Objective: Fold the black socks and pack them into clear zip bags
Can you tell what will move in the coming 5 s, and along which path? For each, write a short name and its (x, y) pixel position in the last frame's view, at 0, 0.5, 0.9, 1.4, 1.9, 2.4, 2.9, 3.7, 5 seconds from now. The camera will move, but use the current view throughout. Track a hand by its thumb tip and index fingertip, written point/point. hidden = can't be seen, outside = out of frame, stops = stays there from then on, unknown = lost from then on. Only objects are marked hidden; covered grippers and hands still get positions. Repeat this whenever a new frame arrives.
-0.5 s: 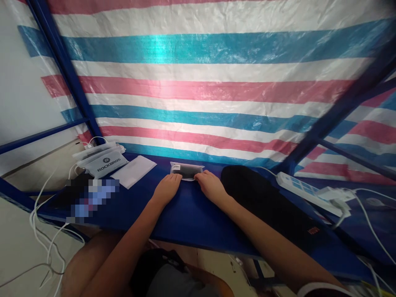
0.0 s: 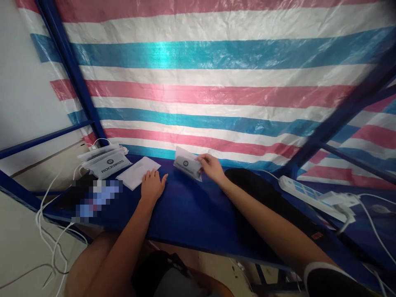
clear zip bag with black sock: (187, 164) (138, 146) (129, 148) (134, 150) (133, 154) stops
black sock: (272, 206) (272, 206) (272, 206) (272, 206) (272, 206) (271, 219) (279, 225) (206, 217) (196, 218)
clear zip bag: (138, 172) (137, 172) (135, 172) (142, 179) (142, 171) (142, 171) (144, 176) stops
left hand: (166, 176)/(161, 174) (158, 175)/(155, 172) (150, 174)/(151, 175) (160, 181)/(164, 175) (156, 177)/(157, 176) (153, 180)/(154, 177) (179, 196)/(180, 178) (171, 235)/(188, 229) (181, 244)/(195, 236)
right hand: (199, 158)/(197, 161) (147, 143)/(144, 143) (136, 148)/(134, 148) (137, 148)/(135, 148) (172, 167)/(171, 167) (232, 185)/(232, 178) (223, 184)/(215, 171) (246, 223)/(235, 216) (189, 201)/(181, 180)

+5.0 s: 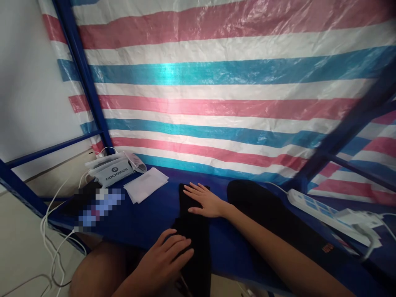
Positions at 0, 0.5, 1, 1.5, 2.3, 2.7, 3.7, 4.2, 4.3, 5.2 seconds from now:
black sock: (194, 231) (196, 203) (194, 210) (203, 177) (197, 182) (195, 179) (192, 183) (194, 185) (194, 185) (201, 191)
left hand: (181, 261)/(195, 252) (194, 188)/(191, 192) (191, 200)/(184, 200) (191, 187)/(193, 185) (192, 189)/(192, 191) (193, 203)/(194, 193) (188, 196)/(192, 189) (187, 198)/(192, 187) (186, 198)/(192, 188) (190, 198)/(195, 189)
right hand: (190, 213)/(183, 191) (203, 182)/(198, 178) (197, 201)/(199, 196) (207, 186)/(205, 184) (205, 193)/(199, 191) (203, 201)/(198, 193) (201, 191)/(197, 187) (199, 197)/(197, 190) (199, 197)/(197, 189) (200, 203)/(196, 187)

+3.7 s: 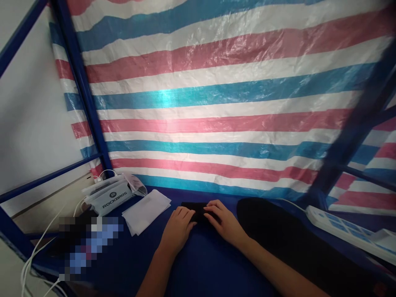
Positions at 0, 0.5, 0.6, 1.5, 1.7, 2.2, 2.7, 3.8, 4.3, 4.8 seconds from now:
black sock: (197, 211) (198, 213) (199, 213) (204, 219) (204, 219) (203, 222) (201, 220) (203, 217) (199, 220) (201, 225)
clear zip bag: (147, 212) (147, 212) (147, 212) (147, 212) (147, 212) (147, 212) (147, 212) (166, 203) (186, 205) (187, 207)
left hand: (194, 222)/(197, 214) (193, 224)/(197, 211) (191, 224)/(197, 212) (195, 225)/(201, 214) (196, 225)/(198, 213) (193, 233)/(197, 209) (196, 230)/(194, 214) (165, 212)/(169, 207) (173, 214)/(176, 203) (191, 225)/(199, 218)
right hand: (207, 216)/(203, 211) (206, 223)/(203, 214) (206, 223)/(203, 213) (208, 230)/(201, 210) (207, 230)/(203, 213) (206, 222)/(207, 222) (208, 228)/(202, 206) (208, 225)/(203, 208) (209, 228)/(197, 213) (211, 234)/(192, 219)

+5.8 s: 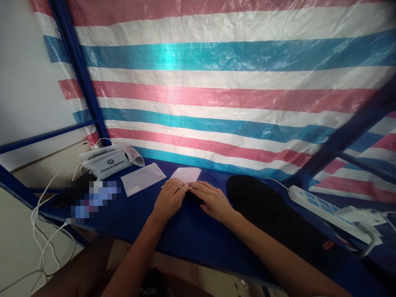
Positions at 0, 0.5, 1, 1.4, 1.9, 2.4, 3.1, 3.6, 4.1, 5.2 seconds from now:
black sock: (194, 196) (205, 182) (203, 185) (195, 194) (197, 188) (201, 190) (198, 190) (198, 192) (195, 186) (189, 191)
clear zip bag: (184, 177) (185, 174) (187, 178) (182, 176) (182, 178) (187, 182) (185, 184) (190, 189) (187, 186) (187, 185)
left hand: (185, 190)/(191, 188) (168, 180)/(170, 176) (178, 185)/(181, 178) (166, 185)/(174, 172) (185, 194)/(191, 178) (189, 197)/(194, 181) (190, 202)/(192, 181) (190, 199)/(197, 186) (184, 188)/(185, 174) (188, 191)/(189, 189)
right hand: (204, 202)/(187, 190) (212, 186)/(202, 174) (210, 190)/(199, 178) (203, 201)/(198, 187) (204, 194)/(196, 183) (203, 195)/(196, 184) (199, 198)/(198, 182) (198, 199)/(197, 187) (198, 192)/(197, 180) (195, 198)/(189, 183)

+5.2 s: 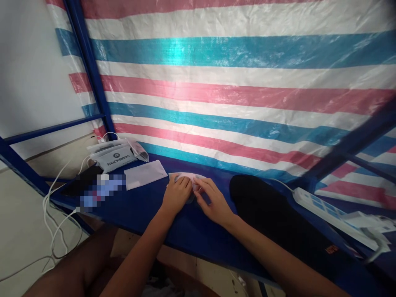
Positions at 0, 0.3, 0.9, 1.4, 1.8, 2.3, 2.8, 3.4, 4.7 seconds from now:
black sock: (192, 187) (190, 188) (184, 178) (178, 179) hidden hidden hidden hidden hidden
left hand: (191, 187)/(192, 186) (188, 186)/(192, 181) (194, 193)/(197, 192) (195, 193)/(196, 191) (192, 189)/(196, 187) (188, 185)/(191, 183) (175, 179)/(176, 177) (188, 192)/(193, 187) (179, 183)/(171, 180)
right hand: (198, 195)/(193, 179) (206, 192)/(197, 182) (201, 191)/(196, 190) (204, 191)/(199, 191) (206, 191)/(202, 191) (207, 188)/(205, 189) (216, 179)/(215, 180) (208, 186)/(202, 184) (205, 186)/(204, 189)

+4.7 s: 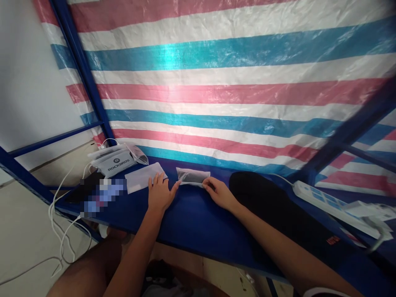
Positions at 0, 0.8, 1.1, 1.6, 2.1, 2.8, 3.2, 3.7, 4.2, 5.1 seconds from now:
clear zip bag: (193, 177) (200, 165) (168, 159) (126, 166) (129, 166) stops
clear zip bag: (144, 177) (159, 181) (182, 186) (181, 176) (169, 174) (164, 168) stops
black sock: (280, 212) (280, 212) (280, 212) (280, 212) (276, 208) (221, 203) (215, 213) (216, 210) (196, 214) (200, 218)
left hand: (178, 184)/(171, 181) (183, 190)/(181, 186) (204, 207)/(203, 199) (203, 208)/(203, 188) (196, 194)/(189, 183) (189, 192)/(189, 184) (202, 258)/(211, 242) (188, 199)/(192, 198) (181, 202)/(181, 197) (193, 209)/(193, 208)
right hand: (204, 185)/(203, 188) (213, 166)/(212, 168) (178, 147)/(177, 148) (136, 157)/(134, 156) (212, 177)/(216, 173) (207, 224)/(191, 218) (264, 275)/(245, 239) (246, 192)/(242, 188) (215, 192)/(210, 188) (195, 207)/(188, 200)

